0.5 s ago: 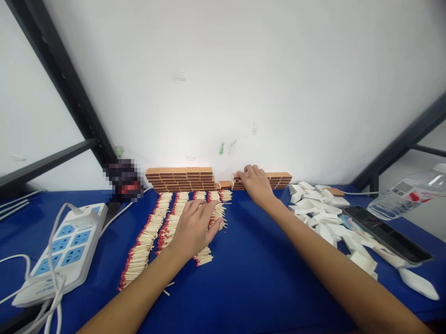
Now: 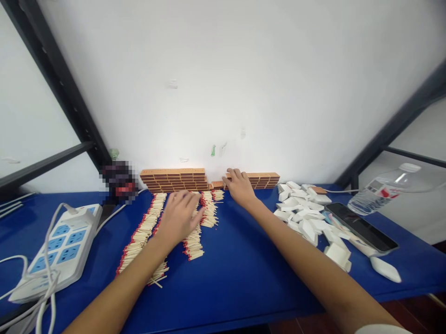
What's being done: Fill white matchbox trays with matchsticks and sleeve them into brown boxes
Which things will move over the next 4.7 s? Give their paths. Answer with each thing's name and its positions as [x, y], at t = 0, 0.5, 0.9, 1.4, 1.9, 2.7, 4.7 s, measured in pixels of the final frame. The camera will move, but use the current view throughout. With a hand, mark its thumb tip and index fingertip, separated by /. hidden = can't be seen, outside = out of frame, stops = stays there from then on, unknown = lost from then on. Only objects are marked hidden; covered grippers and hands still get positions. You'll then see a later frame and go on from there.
left hand: [200, 206]/[201, 196] [125, 183]/[105, 181] [128, 189]/[116, 188] stops
right hand: [230, 182]/[223, 176] [232, 191]/[226, 184] [227, 197]/[221, 196] [224, 205]/[219, 206] [225, 207]/[222, 209] [225, 206]/[225, 207] [224, 205]/[222, 204]

